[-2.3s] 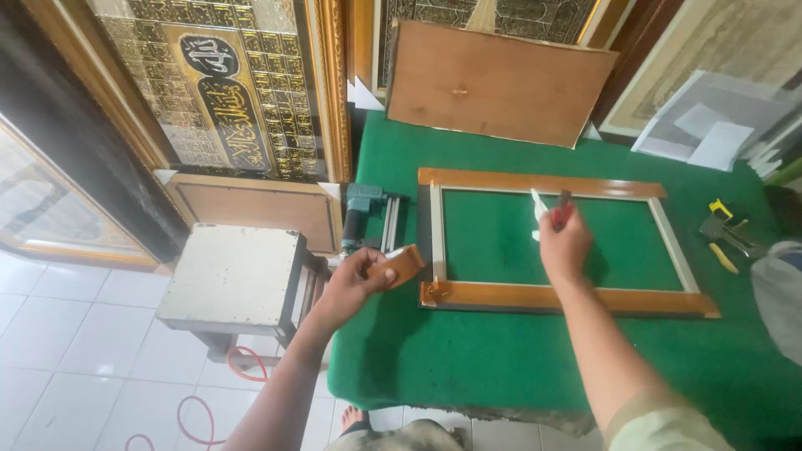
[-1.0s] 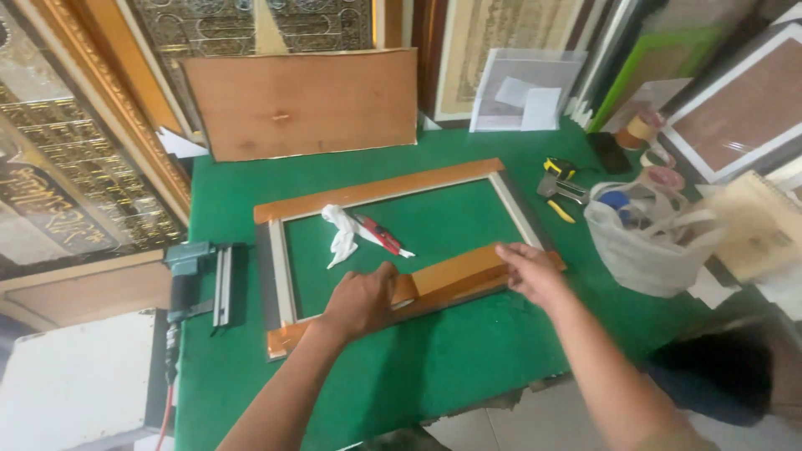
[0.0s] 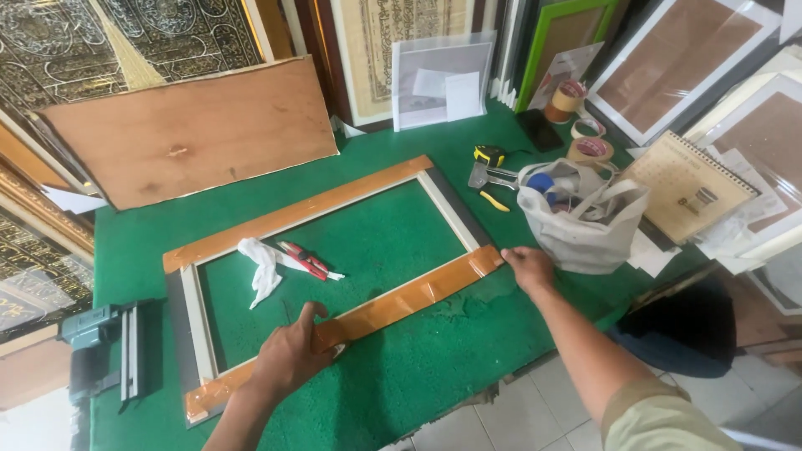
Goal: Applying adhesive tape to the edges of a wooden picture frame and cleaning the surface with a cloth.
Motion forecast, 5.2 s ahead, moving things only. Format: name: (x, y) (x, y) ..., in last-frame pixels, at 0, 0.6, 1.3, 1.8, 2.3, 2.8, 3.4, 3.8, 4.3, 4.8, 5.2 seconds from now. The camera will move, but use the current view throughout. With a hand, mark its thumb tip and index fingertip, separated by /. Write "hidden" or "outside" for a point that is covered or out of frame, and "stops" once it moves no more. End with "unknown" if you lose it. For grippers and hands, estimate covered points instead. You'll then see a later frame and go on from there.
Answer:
brown adhesive tape roll: (326, 341) (369, 285) (342, 331) (337, 343) (339, 340) (339, 338) (338, 336) (332, 340) (151, 426) (141, 435) (156, 427)
left hand: (341, 349)/(323, 320) (383, 296)/(356, 254) (359, 347)/(345, 312) (346, 358)/(339, 327) (342, 354)/(339, 328) (338, 356)/(338, 326) (338, 351)/(337, 324) (324, 359)/(330, 325) (144, 443)/(148, 401) (153, 447)/(155, 414) (169, 438)/(169, 402)
right hand: (503, 248)/(509, 254) (503, 263)/(481, 277) (503, 249)/(516, 236) (500, 254)/(505, 257) (501, 256)/(503, 263) (499, 259)/(515, 249) (495, 263)/(503, 246) (488, 277)/(497, 250) (487, 274)/(491, 253) (477, 273)/(488, 255) (474, 275)/(486, 254)

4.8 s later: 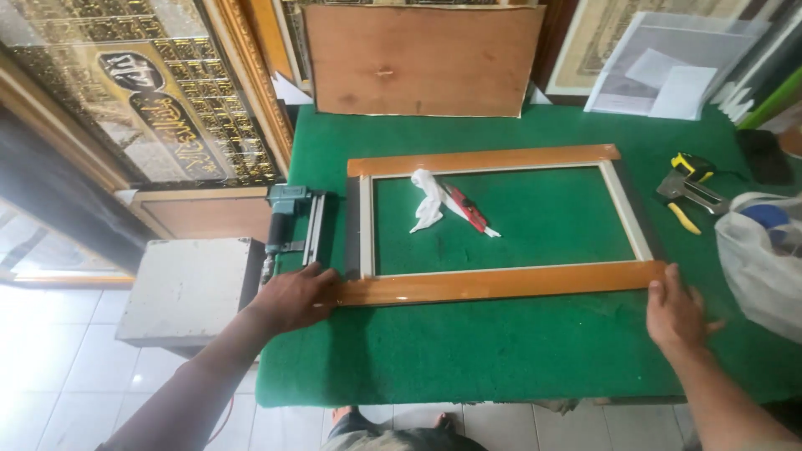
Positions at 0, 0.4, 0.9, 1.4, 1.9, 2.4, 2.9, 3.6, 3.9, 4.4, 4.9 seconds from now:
brown adhesive tape roll: (326, 293) (334, 293) (340, 291) (310, 288) stops
white cloth: (430, 198) (430, 198) (430, 198) (424, 194) (455, 192) (478, 294) (444, 303) (467, 310) (450, 314) (436, 311) (422, 309)
left hand: (333, 306)/(337, 282) (342, 305)/(345, 278) (350, 296)/(351, 280) (358, 290)/(353, 287) (346, 288)/(348, 284) (348, 289)/(348, 288) (352, 292)/(351, 288) (343, 295)/(348, 277) (337, 304)/(330, 284) (328, 303)/(322, 285) (333, 298)/(329, 287)
right hand: (659, 279)/(672, 266) (656, 279)/(673, 264) (654, 279)/(670, 264) (423, 199)/(429, 173) (450, 165)/(457, 151) (476, 274)/(483, 262) (432, 290)/(431, 283) (459, 288)/(454, 279) (387, 296)/(380, 290) (359, 293)/(358, 290) (339, 304)/(342, 307)

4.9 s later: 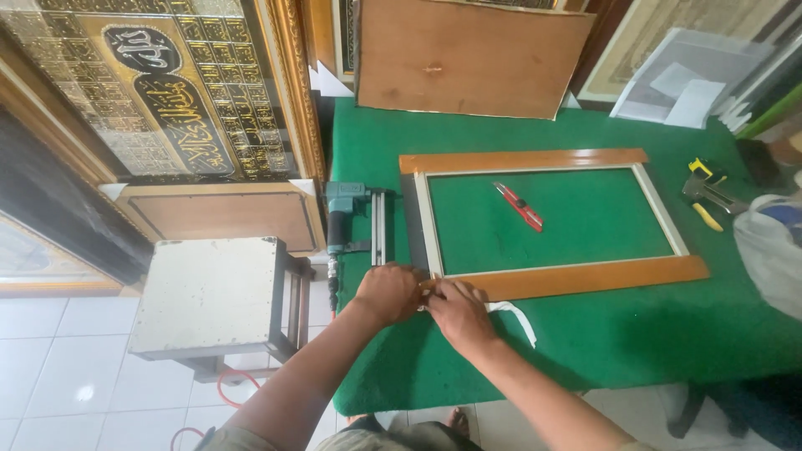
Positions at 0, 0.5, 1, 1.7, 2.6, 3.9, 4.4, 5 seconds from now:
brown adhesive tape roll: (399, 292) (398, 291) (382, 288) (388, 292) stops
white cloth: (501, 309) (505, 306) (512, 304) (627, 288) (703, 273) (724, 299) (732, 292) (724, 295)
left hand: (421, 301)/(412, 290) (422, 306)/(414, 285) (426, 301)/(418, 285) (565, 285)/(556, 262) (621, 293)/(593, 259) (660, 291)/(652, 246) (698, 280)/(686, 250) (696, 281)/(689, 250)
right hand: (428, 308)/(430, 311) (433, 305)/(434, 307) (445, 298)/(438, 290) (563, 287)/(557, 282) (701, 262)/(703, 263) (719, 263)/(718, 261) (721, 263)/(718, 262) (715, 275)/(712, 271)

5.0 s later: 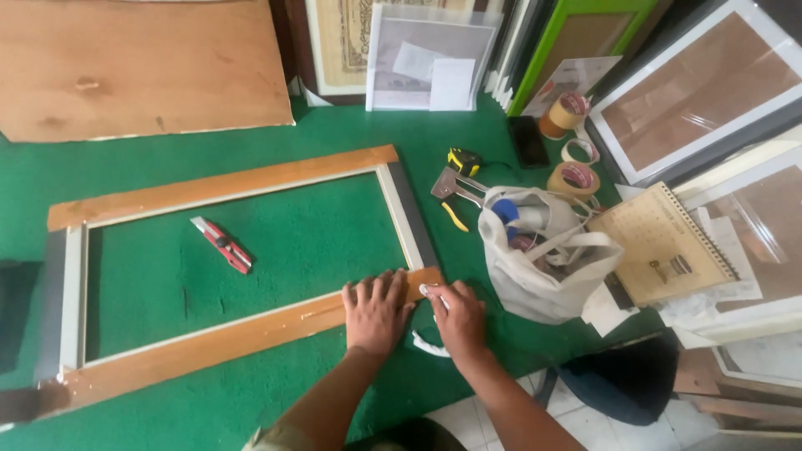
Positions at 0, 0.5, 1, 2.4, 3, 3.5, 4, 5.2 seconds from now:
white cloth: (429, 323) (441, 318) (438, 325) (330, 318) (266, 339) (46, 411) (79, 405) (423, 309)
left hand: (412, 306)/(402, 271) (406, 311)/(400, 271) (330, 339)/(305, 293) (180, 405)/(125, 362) (138, 421)/(95, 389) (105, 441)/(67, 429) outside/(56, 440) (339, 365)/(319, 318)
right hand: (431, 296)/(427, 292) (442, 277)/(445, 278) (441, 282)/(437, 278) (369, 309)/(340, 305) (303, 323)/(276, 327) (95, 391)/(58, 402) (132, 384)/(102, 392) (442, 325)/(431, 282)

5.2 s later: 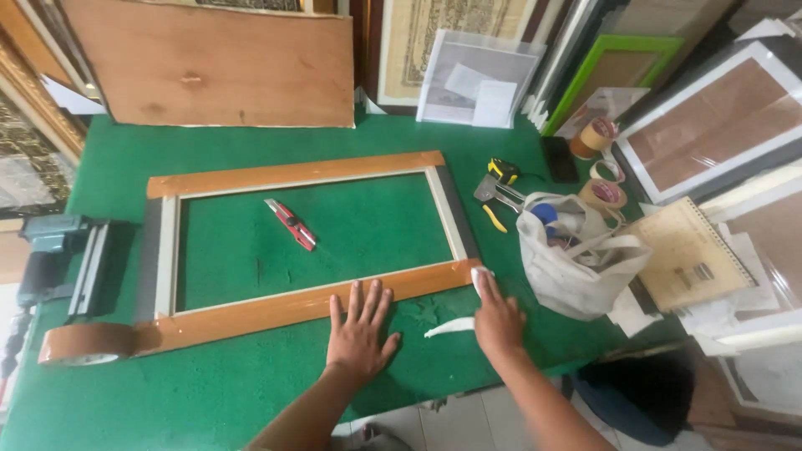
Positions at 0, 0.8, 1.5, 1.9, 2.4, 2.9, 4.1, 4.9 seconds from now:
brown adhesive tape roll: (85, 345) (124, 329) (82, 340) (78, 341) (72, 354) (58, 355) (69, 357) (96, 368)
red utility knife: (292, 224) (283, 212) (170, 282) (105, 365) (97, 372) (89, 374) (85, 407) (251, 251)
white cloth: (479, 291) (474, 319) (474, 319) (474, 319) (474, 319) (474, 319) (474, 319) hidden
left hand: (401, 335)/(390, 289) (126, 334)/(115, 317) (49, 358)/(65, 327) (38, 369)/(54, 334) (49, 335)/(93, 324) (14, 339)/(50, 332) (53, 342)/(89, 329) (58, 399)/(6, 359)
right hand: (489, 311)/(480, 272) (287, 231)/(293, 206) (151, 306)/(166, 295) (80, 377)/(107, 378) (73, 391)/(114, 386) (69, 394)/(113, 388) (91, 410)/(112, 421) (41, 396)/(55, 346)

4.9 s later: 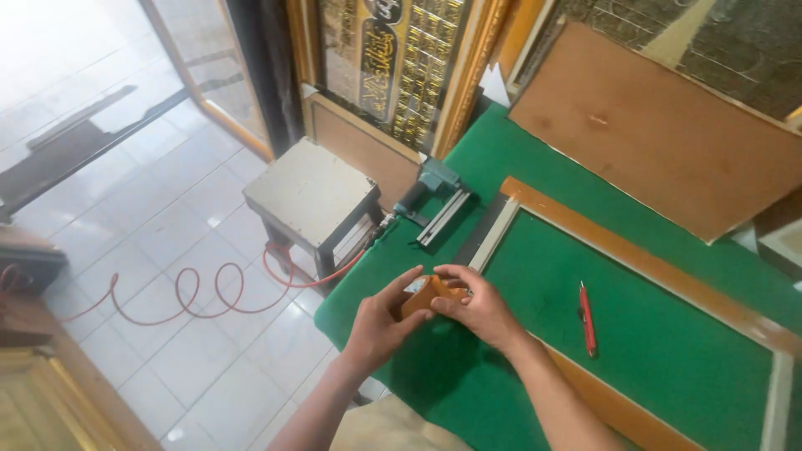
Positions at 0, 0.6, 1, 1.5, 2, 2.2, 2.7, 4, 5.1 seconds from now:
brown adhesive tape roll: (429, 297) (462, 295) (424, 339) (434, 327) (436, 319) stops
left hand: (433, 317)/(426, 267) (490, 322)/(451, 267) (421, 351)/(419, 314) (450, 345)/(436, 312) (454, 333)/(437, 303) (455, 334)/(439, 304) (450, 333)/(437, 304) (454, 331)/(437, 307) (452, 327)/(438, 311)
right hand: (427, 307)/(436, 272) (473, 263)/(471, 266) (526, 175)/(527, 178) (524, 179)/(515, 170) (522, 178)/(523, 166) (520, 177)/(523, 167) (522, 178)/(525, 168) (523, 180)/(529, 165) (513, 175)/(523, 180)

